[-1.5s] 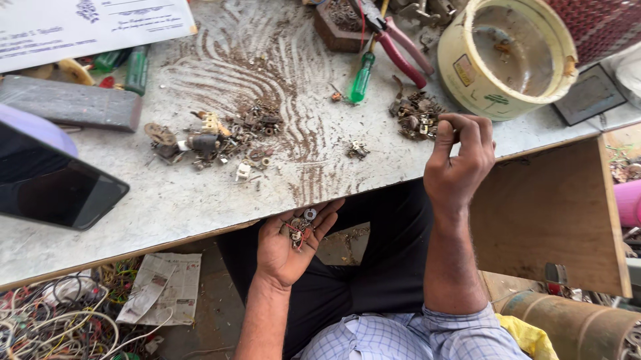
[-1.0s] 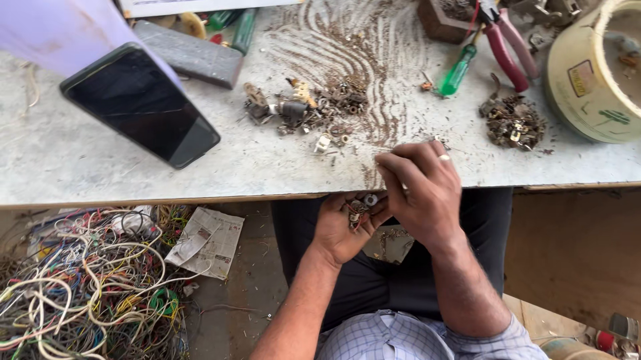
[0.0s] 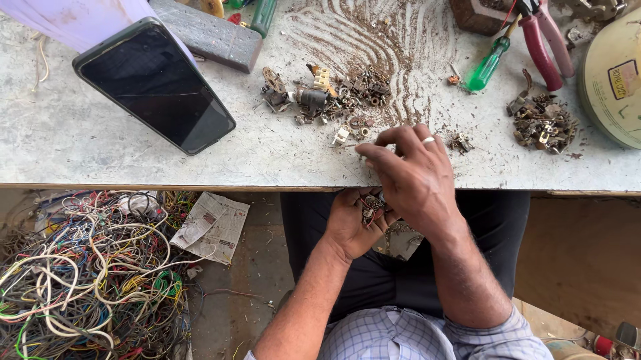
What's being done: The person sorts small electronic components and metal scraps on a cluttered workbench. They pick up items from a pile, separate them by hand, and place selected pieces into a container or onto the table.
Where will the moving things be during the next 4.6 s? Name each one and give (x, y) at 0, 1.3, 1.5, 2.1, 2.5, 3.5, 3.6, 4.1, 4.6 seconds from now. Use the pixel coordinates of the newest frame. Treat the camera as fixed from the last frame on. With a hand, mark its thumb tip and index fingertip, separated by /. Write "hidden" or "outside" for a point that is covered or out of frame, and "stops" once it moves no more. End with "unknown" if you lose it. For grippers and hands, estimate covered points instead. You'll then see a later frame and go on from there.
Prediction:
handful of small metal parts: (371, 208) (378, 218) (385, 216) (369, 212) (366, 209) (366, 207) (366, 207) (375, 205) (366, 209)
left hand: (364, 182)/(385, 176) (378, 190)/(403, 191) (382, 195)/(409, 195) (360, 179)/(395, 174) (359, 179)/(390, 173) (354, 174)/(385, 169) (358, 175)/(388, 171) (361, 177)/(384, 173) (360, 174)/(387, 167)
right hand: (374, 161)/(363, 151) (622, 228)/(632, 225) outside (428, 178)/(429, 170) (372, 133)/(369, 121) (406, 145)/(378, 136) (400, 142)/(383, 134) (391, 137)/(395, 125) outside

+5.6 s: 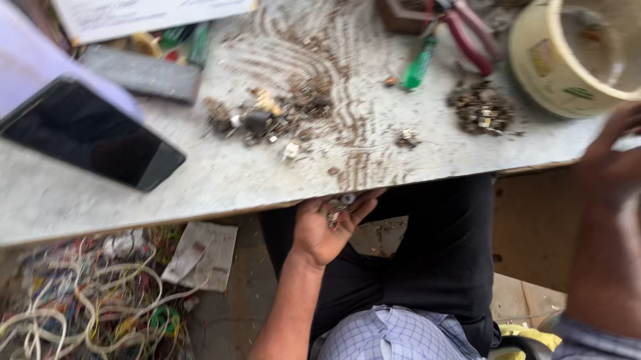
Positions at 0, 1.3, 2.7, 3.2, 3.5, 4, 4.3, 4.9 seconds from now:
handful of small metal parts: (337, 211) (328, 212) (325, 217) (323, 219) (322, 217) (333, 218) (340, 214) (338, 217)
small metal ring: hidden hidden hidden hidden hidden (361, 146) (410, 155) (509, 148)
left hand: (325, 181)/(356, 173) (318, 183)/(346, 177) (320, 191)/(334, 193) (316, 199)/(329, 191) (317, 192)/(333, 185) (330, 190)/(359, 181) (337, 192)/(364, 181) (334, 189)/(359, 178)
right hand: (535, 104)/(538, 94) (333, 143)/(308, 139) (328, 169)/(291, 157) (299, 159)/(287, 151) (304, 154)/(299, 146) (367, 151)/(361, 144) (418, 156)/(414, 152) (509, 152)/(512, 144)

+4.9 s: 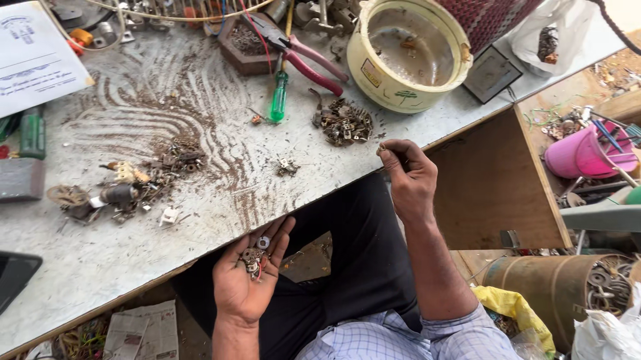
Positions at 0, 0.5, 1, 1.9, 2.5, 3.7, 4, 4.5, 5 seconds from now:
small white plastic connector: (169, 215) (169, 215) (169, 215) (169, 215) (169, 215) (251, 270) stops
small metal ring: (382, 149) (350, 173) (273, 249) hidden hidden hidden hidden hidden hidden
right hand: (383, 152)/(383, 145) (354, 175)/(349, 173) (278, 250)/(277, 247) (285, 234)/(277, 230) (229, 227)/(219, 221) (208, 179)/(189, 177) (223, 164)/(202, 173) (220, 158)/(200, 162) (220, 160)/(208, 164)

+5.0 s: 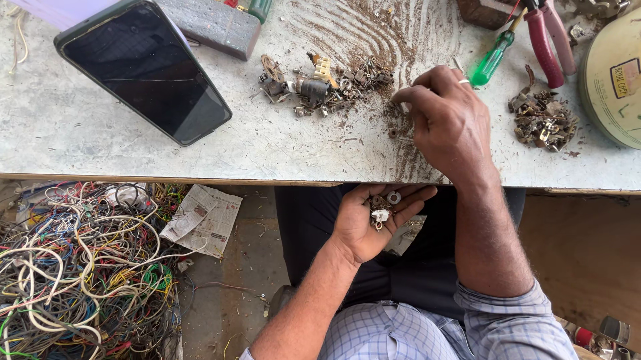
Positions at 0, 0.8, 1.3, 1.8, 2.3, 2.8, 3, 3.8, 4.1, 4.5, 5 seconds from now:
left hand: (382, 180)/(412, 177) (379, 178)/(408, 173) (378, 180)/(404, 177) (371, 177)/(389, 172) (374, 181)/(405, 176) (385, 182)/(412, 179) (385, 181)/(412, 177) (375, 165)/(407, 165) stops
right hand: (410, 100)/(398, 99) (419, 124)/(399, 119) (411, 123)/(385, 109) (404, 184)/(384, 167) (392, 97)/(395, 91) (553, 112)/(552, 104) (556, 114)/(552, 108) (404, 66)/(366, 50) (418, 100)/(374, 90) (447, 135)/(388, 117) (402, 136)/(397, 117)

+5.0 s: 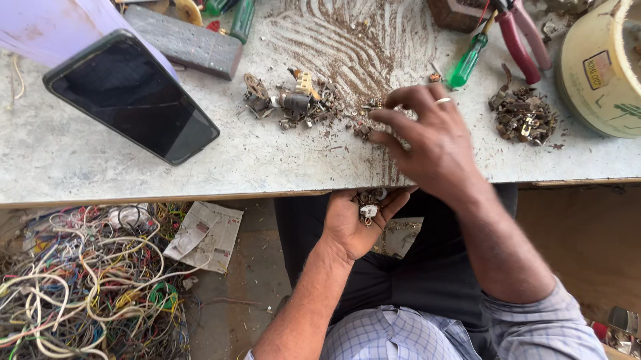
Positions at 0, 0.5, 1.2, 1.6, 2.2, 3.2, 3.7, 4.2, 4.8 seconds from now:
right hand: (379, 137)/(373, 119) (377, 138)/(381, 126) (570, 110)/(573, 93) (476, 103)/(467, 93) (396, 105)/(383, 97) (408, 145)/(408, 140) (406, 151)/(396, 139) (393, 158)/(391, 143) (386, 140)/(383, 129)

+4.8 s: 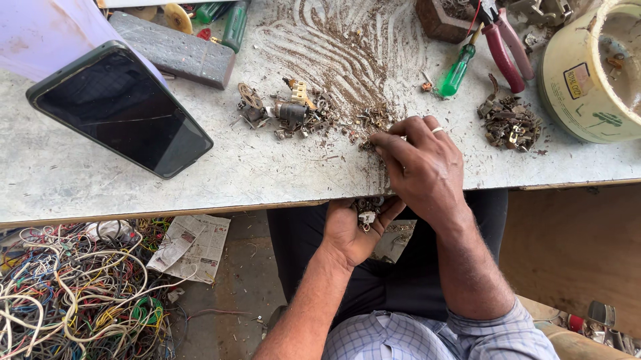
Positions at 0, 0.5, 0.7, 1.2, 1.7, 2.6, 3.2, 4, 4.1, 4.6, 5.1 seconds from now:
left hand: (354, 174)/(378, 168) (354, 175)/(382, 172) (353, 176)/(380, 170) (355, 176)/(383, 171) (364, 183)/(390, 175) (349, 174)/(379, 170) (351, 175)/(379, 172) (351, 176)/(379, 171) stops
right hand: (381, 149)/(378, 137) (455, 136)/(463, 128) (447, 145)/(451, 138) (473, 142)/(467, 134) (434, 133)/(414, 126) (431, 129)/(414, 122) (423, 146)/(426, 143) (426, 137)/(429, 131) (434, 146)/(435, 140) (391, 118)/(388, 110) (399, 107)/(387, 105)

